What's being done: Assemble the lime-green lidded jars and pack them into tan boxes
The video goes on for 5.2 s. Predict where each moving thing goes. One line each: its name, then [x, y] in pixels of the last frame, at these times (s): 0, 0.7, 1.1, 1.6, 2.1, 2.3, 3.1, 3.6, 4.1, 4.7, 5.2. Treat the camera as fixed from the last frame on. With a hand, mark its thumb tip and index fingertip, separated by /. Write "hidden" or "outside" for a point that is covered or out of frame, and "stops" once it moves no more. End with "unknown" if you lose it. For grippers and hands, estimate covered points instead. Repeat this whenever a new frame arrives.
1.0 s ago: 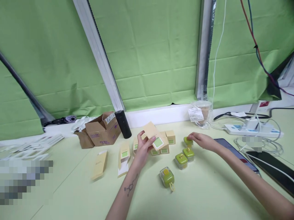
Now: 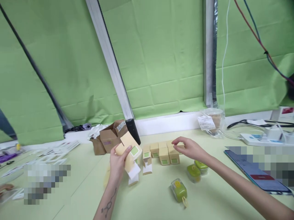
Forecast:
tan box with green label: [130, 147] [116, 167] stops
tan box with green label: [181, 144] [182, 145] [187, 155] [186, 157] [182, 156] [183, 155] [184, 161] [174, 148] [166, 145] [177, 146] [182, 147]
lime-green lidded jar: hidden hidden hidden hidden hidden hidden hidden [194, 133] [209, 155] hidden hidden
left hand: [129, 146]/[119, 144] [155, 153]/[149, 140] [191, 167]/[186, 146] [184, 163]/[187, 151] [185, 163]/[183, 150] [187, 162]/[180, 150] [184, 168]/[184, 155] [177, 156]/[169, 142] [161, 137]/[166, 138] [175, 142]/[177, 141] [176, 141]/[183, 139]
right hand: [176, 144]/[173, 143] [186, 150]/[182, 139] [192, 161]/[188, 149] [193, 161]/[185, 150] [193, 165]/[185, 154] [193, 163]/[187, 151] [188, 171]/[187, 175] [205, 137]/[199, 134] [206, 150]/[208, 152] [188, 150]/[182, 150] [184, 155]/[188, 148]

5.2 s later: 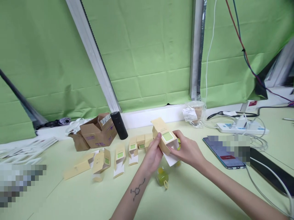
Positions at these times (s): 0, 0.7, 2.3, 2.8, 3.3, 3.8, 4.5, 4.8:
tan box with green label: [165, 138] [165, 123] [98, 144] [107, 160] stops
tan box with green label: hidden hidden [159, 145] [159, 145] [160, 146] [160, 147] [155, 144] [161, 151]
left hand: [160, 133]/[167, 130] [173, 127]/[166, 123] [101, 138]/[94, 139] [103, 145]/[97, 146] [155, 154]/[153, 138] [160, 153]/[161, 139] [153, 149]/[154, 143] [158, 153]/[163, 149]
right hand: [167, 145]/[171, 138] [175, 131]/[176, 136] [191, 134]/[195, 133] [177, 137]/[177, 131] [164, 150]/[160, 142] [169, 149]/[161, 141] [161, 138]/[160, 142] [165, 150]/[166, 153]

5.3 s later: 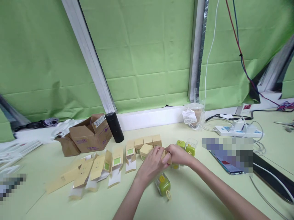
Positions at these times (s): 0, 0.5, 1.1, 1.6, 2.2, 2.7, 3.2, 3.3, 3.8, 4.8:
tan box with green label: [166, 157] [165, 152] [142, 137] [105, 150] [98, 165] stops
tan box with green label: [146, 151] [146, 151] [146, 151] [146, 151] [146, 151] [154, 154] [154, 152] [157, 153] [160, 157] [140, 140]
lime-green lidded jar: hidden hidden [139, 179] [142, 170] [161, 155] [173, 146] stops
left hand: [164, 160]/[168, 158] [169, 158]/[166, 147] [137, 137]/[131, 131] [105, 139]/[97, 141] [109, 143]/[88, 140] [157, 165]/[154, 143] [155, 160]/[152, 150] [154, 160]/[153, 152] [156, 163]/[159, 157] [138, 138]/[135, 140]
right hand: [167, 160]/[170, 162] [165, 154]/[164, 157] [164, 139]/[162, 135] [143, 175]/[143, 165] [150, 149]/[156, 145] [159, 159]/[152, 148] [156, 149]/[158, 151] [158, 146]/[161, 153] [158, 157]/[161, 156] [160, 148]/[163, 152]

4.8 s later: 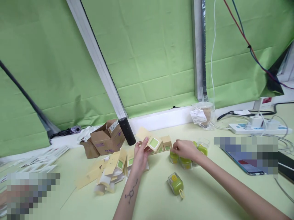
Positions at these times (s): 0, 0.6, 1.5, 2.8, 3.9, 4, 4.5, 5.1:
tan box with green label: [150, 141] [153, 141] [114, 158] [109, 164] stops
tan box with green label: [167, 142] [167, 143] [167, 144] [168, 151] [155, 140] [154, 138] [147, 136] [148, 139]
lime-green lidded jar: hidden hidden hidden hidden [172, 141] [170, 141] [168, 130] [174, 140]
left hand: [148, 138]/[146, 140] [150, 140]/[146, 143] [112, 145]/[95, 152] [163, 157]/[170, 149] [156, 142]/[154, 145] [154, 141]/[152, 145] [145, 137]/[145, 141] [146, 138]/[150, 137]
right hand: [170, 148]/[173, 152] [162, 145]/[158, 141] [165, 142]/[164, 138] [175, 150]/[171, 151] [172, 136]/[172, 133] [172, 138]/[171, 135] [171, 130]/[171, 127] [173, 137]/[173, 134]

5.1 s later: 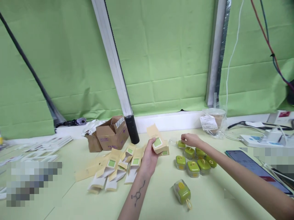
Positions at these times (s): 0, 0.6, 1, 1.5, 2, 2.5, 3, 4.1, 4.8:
tan box with green label: [157, 139] [157, 134] [139, 130] [124, 151] [131, 148] stops
tan box with green label: [164, 150] [164, 150] [164, 149] [164, 148] [168, 150] [168, 156] [173, 153] [171, 153] [172, 156]
left hand: [156, 139]/[159, 138] [163, 138]/[160, 133] [138, 130]/[139, 130] [126, 146]/[109, 145] [166, 159]/[160, 139] [171, 167]/[168, 147] [175, 164]/[174, 145] [173, 160]/[166, 147] [163, 153]/[175, 154]
right hand: [180, 140]/[180, 137] [174, 141]/[168, 139] [158, 147]/[152, 139] [164, 146]/[164, 142] [168, 146]/[166, 140] [168, 149]/[170, 152] [178, 163]/[174, 148] [176, 160]/[175, 151] [171, 154]/[171, 149]

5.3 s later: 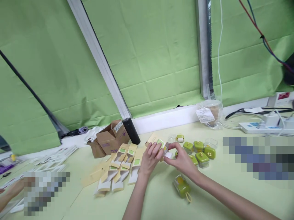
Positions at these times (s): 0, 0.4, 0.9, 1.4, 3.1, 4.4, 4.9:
tan box with green label: [158, 147] [152, 147] [150, 143] [152, 143] [129, 174] stops
tan box with green label: [152, 150] [152, 150] [152, 150] [152, 150] [154, 148] [173, 151] [150, 137]
lime-green lidded jar: [166, 149] [168, 148] [170, 148] stops
left hand: [155, 151]/[164, 149] [149, 147]/[152, 139] [156, 144]/[147, 136] [152, 138]/[152, 134] unknown
right hand: [165, 156]/[168, 149] [171, 154]/[170, 145] [170, 146]/[171, 143] [162, 148]/[163, 135] [153, 145]/[153, 142] [178, 150]/[174, 149] [175, 152]/[175, 153]

